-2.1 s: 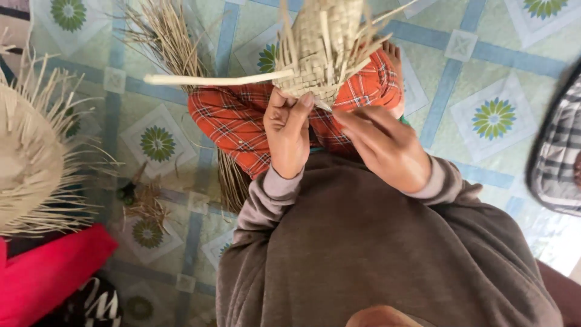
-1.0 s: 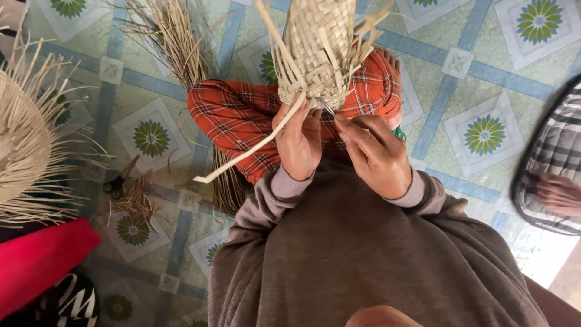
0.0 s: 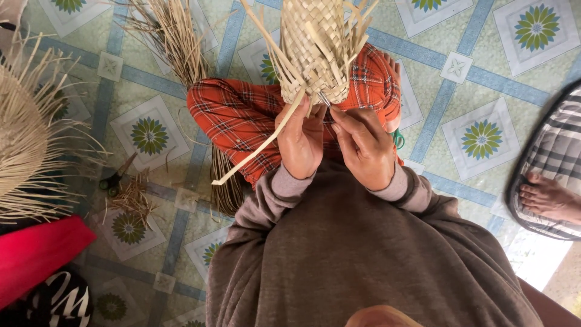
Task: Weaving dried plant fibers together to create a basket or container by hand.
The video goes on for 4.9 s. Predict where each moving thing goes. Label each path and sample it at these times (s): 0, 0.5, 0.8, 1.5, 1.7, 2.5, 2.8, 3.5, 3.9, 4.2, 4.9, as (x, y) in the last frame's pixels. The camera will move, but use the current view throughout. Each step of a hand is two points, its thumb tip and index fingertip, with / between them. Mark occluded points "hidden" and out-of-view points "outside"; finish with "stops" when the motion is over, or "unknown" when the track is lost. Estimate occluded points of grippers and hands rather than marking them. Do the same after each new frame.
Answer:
woven straw basket: (314, 50) (315, 50) (318, 53) (320, 53) (316, 54) (313, 55) (332, 61) (353, 100) stops
thin metal weaving tool: (325, 100) (324, 100) (323, 103) (324, 96) (323, 96) (322, 101) (338, 147) (360, 106) (358, 109) stops
left hand: (303, 103)/(308, 92) (302, 103)/(309, 88) (298, 99)/(306, 87) (310, 102)/(316, 112) (326, 111)/(318, 94) (313, 106)/(310, 92) (307, 108)/(314, 99) (324, 123)/(329, 105) (324, 123)/(327, 114) stops
right hand: (337, 121)/(331, 107) (335, 121)/(331, 108) (339, 121)/(332, 108) (333, 120)/(334, 111) (330, 119)/(330, 110) (330, 124)/(328, 111) (363, 161)/(352, 149) (384, 92)/(375, 96) (379, 96)/(370, 97) (381, 95)/(371, 100) (371, 88)/(367, 98)

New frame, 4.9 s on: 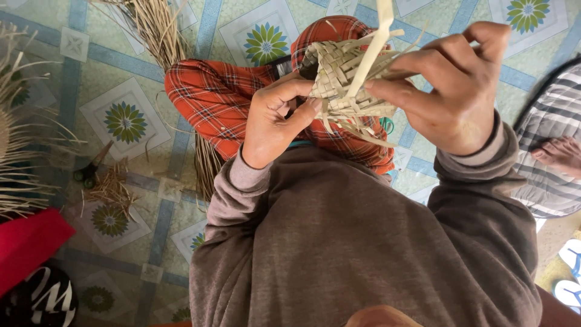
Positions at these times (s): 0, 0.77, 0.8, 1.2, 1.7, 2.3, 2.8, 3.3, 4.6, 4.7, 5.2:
woven straw basket: (347, 78) (352, 74) (352, 73) (348, 66) (343, 62) (345, 68) (346, 74) (344, 77) (351, 79) stops
thin metal weaving tool: (352, 89) (350, 81) (350, 81) (339, 78) (333, 76) (332, 82) (338, 88) (338, 90) (343, 95) (343, 93) (344, 89)
left hand: (321, 104)/(325, 96) (334, 105)/(333, 90) (334, 104)/(333, 91) (333, 102)/(325, 95) (325, 85)/(318, 77) (309, 95)/(303, 94) (310, 102)/(306, 99) (311, 102)/(307, 101) (317, 108)/(313, 102) (316, 106)/(312, 103) (313, 101)/(307, 77)
right hand: (371, 66)/(366, 77) (373, 76)/(366, 74) (371, 76)/(366, 75) (365, 75)/(359, 74) (355, 75)/(346, 75) (357, 81)/(349, 77) (360, 88)/(355, 83) (363, 91)/(354, 84) (369, 90)/(360, 90) (370, 87)/(362, 86) (369, 83)/(362, 81)

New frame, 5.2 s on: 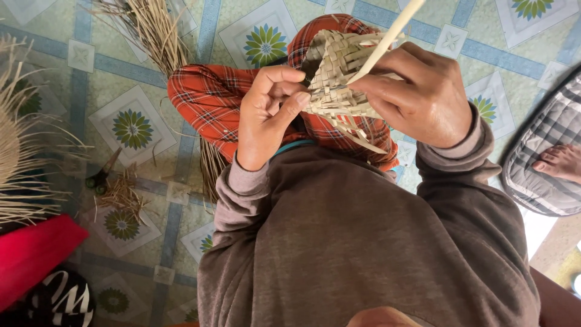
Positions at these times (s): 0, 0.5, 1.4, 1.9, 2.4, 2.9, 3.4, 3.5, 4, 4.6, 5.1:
woven straw basket: (345, 73) (349, 75) (351, 76) (351, 79) (350, 79) (352, 80) stops
thin metal weaving tool: (338, 86) (348, 88) (345, 91) (359, 88) (354, 88) (367, 88) (369, 89) (370, 88) (360, 93) stops
left hand: (307, 99)/(300, 76) (317, 107)/(315, 84) (322, 102)/(323, 97) (319, 99)/(322, 101) (314, 96)/(320, 98) (327, 112)/(322, 94) (327, 110)/(323, 98) (327, 112)/(321, 94) (325, 108)/(323, 96) stops
right hand: (364, 79)/(355, 78) (373, 80)/(364, 79) (371, 77)/(375, 85) (382, 84)/(373, 83) (385, 85)/(376, 85) (391, 82)/(382, 83) (393, 83)/(385, 85) (395, 86)/(384, 84) (382, 83)/(373, 84) (376, 84)/(372, 86) (377, 87)/(369, 89)

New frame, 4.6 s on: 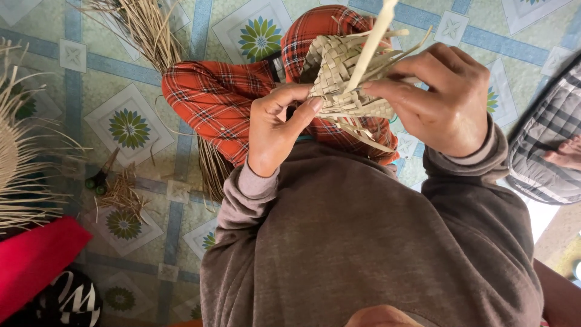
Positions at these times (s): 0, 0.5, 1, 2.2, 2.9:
thin metal weaving tool: (356, 89) (355, 91) (366, 111) (357, 107) (357, 99)
right hand: (373, 78)/(368, 80) (374, 80)/(365, 83) (348, 92)/(362, 76) (353, 96)/(365, 89) (355, 89)/(360, 79)

